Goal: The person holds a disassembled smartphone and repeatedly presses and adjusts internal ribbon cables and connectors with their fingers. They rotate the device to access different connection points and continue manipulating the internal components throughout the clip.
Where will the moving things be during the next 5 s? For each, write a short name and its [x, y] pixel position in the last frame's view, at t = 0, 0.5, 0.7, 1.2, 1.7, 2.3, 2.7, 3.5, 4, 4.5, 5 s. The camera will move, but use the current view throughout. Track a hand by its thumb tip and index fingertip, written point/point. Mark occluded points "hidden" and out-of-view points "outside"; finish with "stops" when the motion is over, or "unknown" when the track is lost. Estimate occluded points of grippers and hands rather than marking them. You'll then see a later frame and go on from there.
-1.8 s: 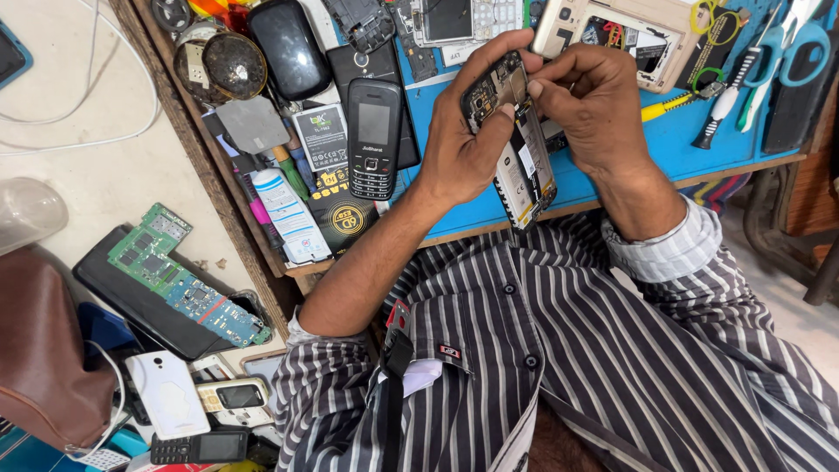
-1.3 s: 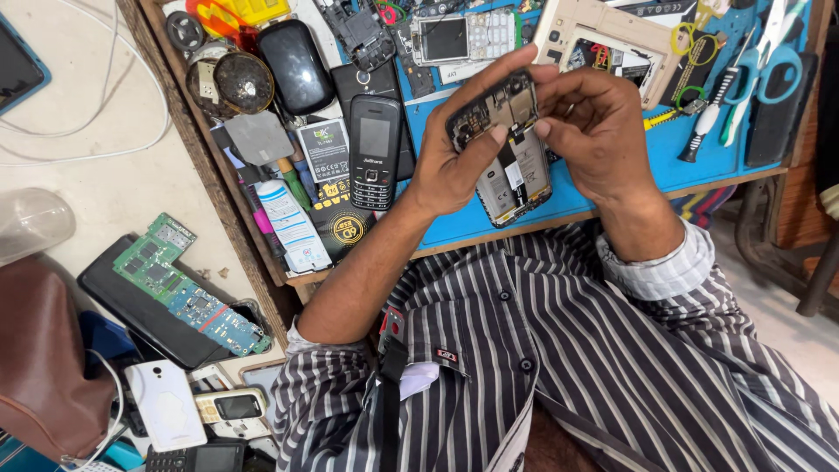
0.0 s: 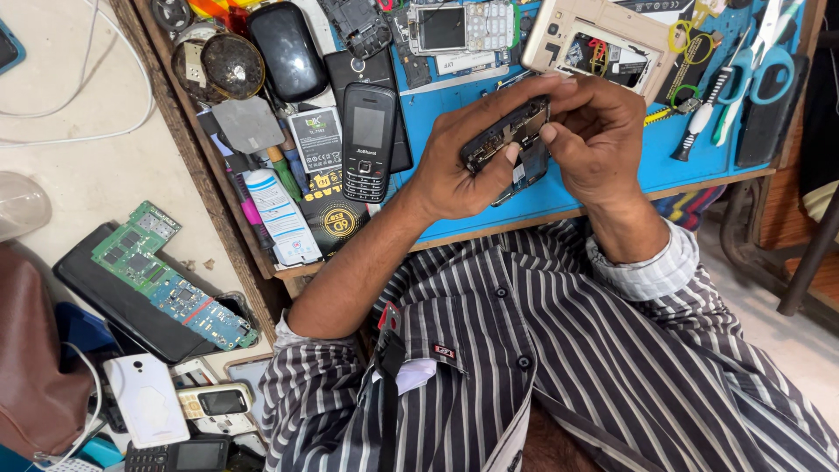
disassembled smartphone with exposed battery: [511, 148] [506, 144] [502, 137] [511, 146] [487, 131] [446, 159] [467, 193] [530, 248] [530, 245] [528, 243] [549, 291]
left hand: [516, 144]/[544, 84] [508, 130]/[528, 58] [489, 118]/[501, 42] [500, 122]/[498, 32] [475, 109]/[486, 11] [423, 148]/[417, 64] [442, 172]/[452, 103] [527, 232]/[551, 179] [527, 232]/[549, 181] [529, 227]/[549, 179] [559, 309]/[577, 263]
right hand: [547, 130]/[551, 113] [530, 116]/[536, 98] [593, 176]/[629, 142] outside [571, 269]/[583, 256] [537, 171]/[554, 145] [546, 178]/[557, 168] [558, 207]/[561, 200] [560, 198]/[563, 198] [561, 196]/[570, 187] [574, 251]/[572, 226]

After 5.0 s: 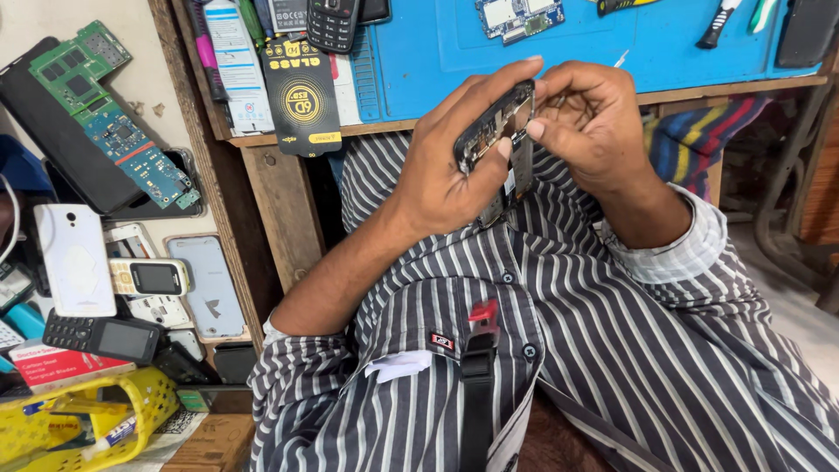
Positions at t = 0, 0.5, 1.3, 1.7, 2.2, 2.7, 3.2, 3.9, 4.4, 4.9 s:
disassembled smartphone with exposed battery: [502, 148] [502, 152] [502, 157] [505, 158] [504, 152] [482, 148] [475, 152] [467, 134] [471, 138] [473, 167]
left hand: [506, 147]/[526, 69] [505, 147]/[524, 74] [506, 152]/[528, 80] [504, 153]/[524, 81] [503, 147]/[528, 74] [476, 139]/[493, 58] [473, 139]/[486, 59] [459, 107]/[481, 32] [466, 104]/[484, 26] [471, 157]/[482, 86]
right hand: [536, 123]/[537, 96] [533, 122]/[533, 104] [537, 122]/[538, 108] [536, 124]/[535, 104] [539, 117]/[537, 98] [514, 117]/[518, 101] [510, 113]/[508, 101] [499, 105]/[494, 88] [506, 110]/[498, 91] [501, 139]/[507, 130]

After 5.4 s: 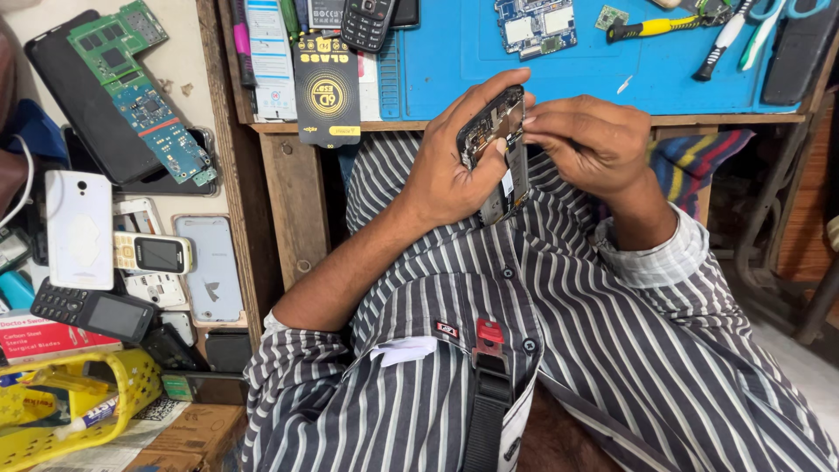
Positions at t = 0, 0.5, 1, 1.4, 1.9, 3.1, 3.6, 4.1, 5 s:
disassembled smartphone with exposed battery: [497, 155] [498, 153] [499, 153] [501, 152] [509, 148] outside outside outside outside
left hand: [499, 147]/[520, 72] [496, 149]/[518, 75] [499, 153]/[519, 76] [500, 148]/[521, 74] [507, 146]/[538, 64] outside outside outside outside
right hand: [520, 134]/[530, 121] [521, 129]/[530, 119] [526, 126]/[533, 121] [541, 118]/[545, 105] [545, 110]/[546, 108] outside outside outside outside

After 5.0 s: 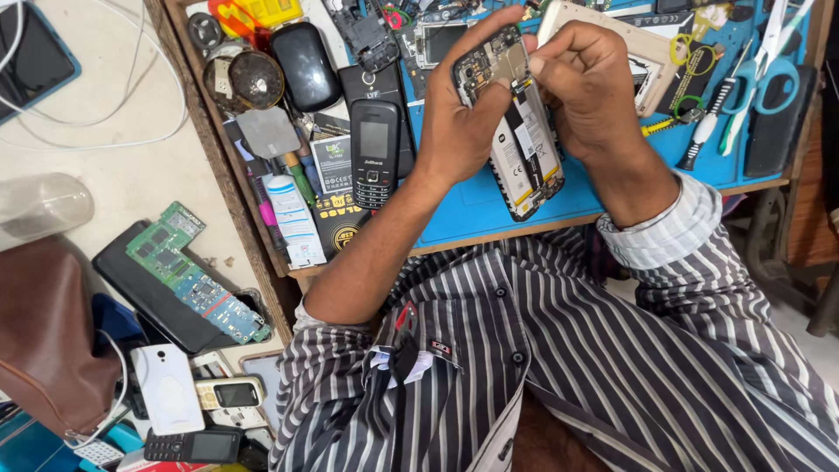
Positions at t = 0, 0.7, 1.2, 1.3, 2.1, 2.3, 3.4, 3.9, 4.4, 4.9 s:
left hand: [500, 84]/[514, 21] [498, 94]/[513, 25] [496, 90]/[513, 22] [496, 91]/[512, 24] [500, 98]/[520, 33] [497, 102]/[518, 32] [506, 108]/[526, 33] [515, 107]/[533, 34] stops
right hand: [537, 62]/[544, 68] [535, 65]/[544, 68] [535, 64]/[540, 66] [536, 66]/[540, 69] [537, 74]/[545, 80] [539, 74]/[544, 74] [542, 74]/[548, 71] [542, 77]/[554, 69] stops

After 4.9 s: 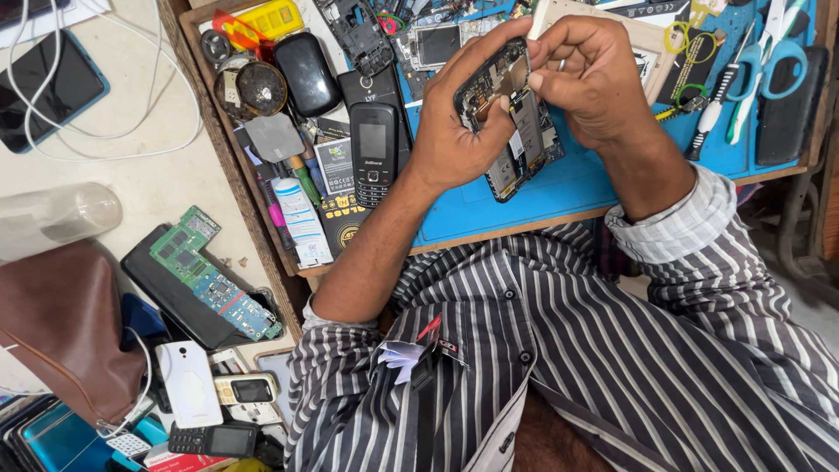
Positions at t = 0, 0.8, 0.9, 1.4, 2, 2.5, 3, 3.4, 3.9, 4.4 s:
disassembled smartphone with exposed battery: [503, 121] [493, 123] [491, 124] [493, 130] [494, 127] [494, 128] [498, 131] [500, 128] [507, 142] [499, 121]
left hand: [499, 107]/[517, 30] [480, 81]/[495, 15] [476, 82]/[492, 12] [484, 81]/[498, 22] [487, 75]/[502, 26] [484, 74]/[498, 11] [489, 72]/[504, 10] [488, 71]/[505, 7] [500, 66]/[511, 5] [490, 65]/outside

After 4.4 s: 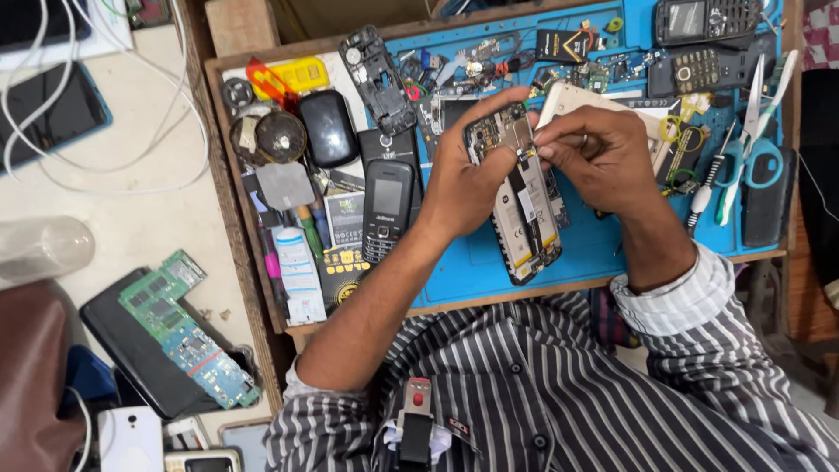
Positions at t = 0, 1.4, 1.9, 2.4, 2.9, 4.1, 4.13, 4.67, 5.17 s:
disassembled smartphone with exposed battery: [515, 193] [521, 194] [520, 195] [520, 195] [522, 197] [511, 203] [511, 202] [496, 159] [523, 155]
left hand: [513, 145]/[525, 95] [522, 177]/[543, 102] [521, 179]/[545, 103] [514, 174]/[540, 101] [518, 175]/[544, 102] [504, 172]/[537, 105] [504, 172]/[535, 106] [484, 133]/[468, 61] [500, 122]/[501, 77]
right hand: [545, 146]/[543, 141] [550, 151]/[562, 139] [548, 153]/[563, 141] [547, 151]/[556, 141] [546, 151]/[557, 143] [545, 155]/[554, 149] [543, 154]/[552, 149] [539, 192]/[538, 149] [610, 211]/[576, 166]

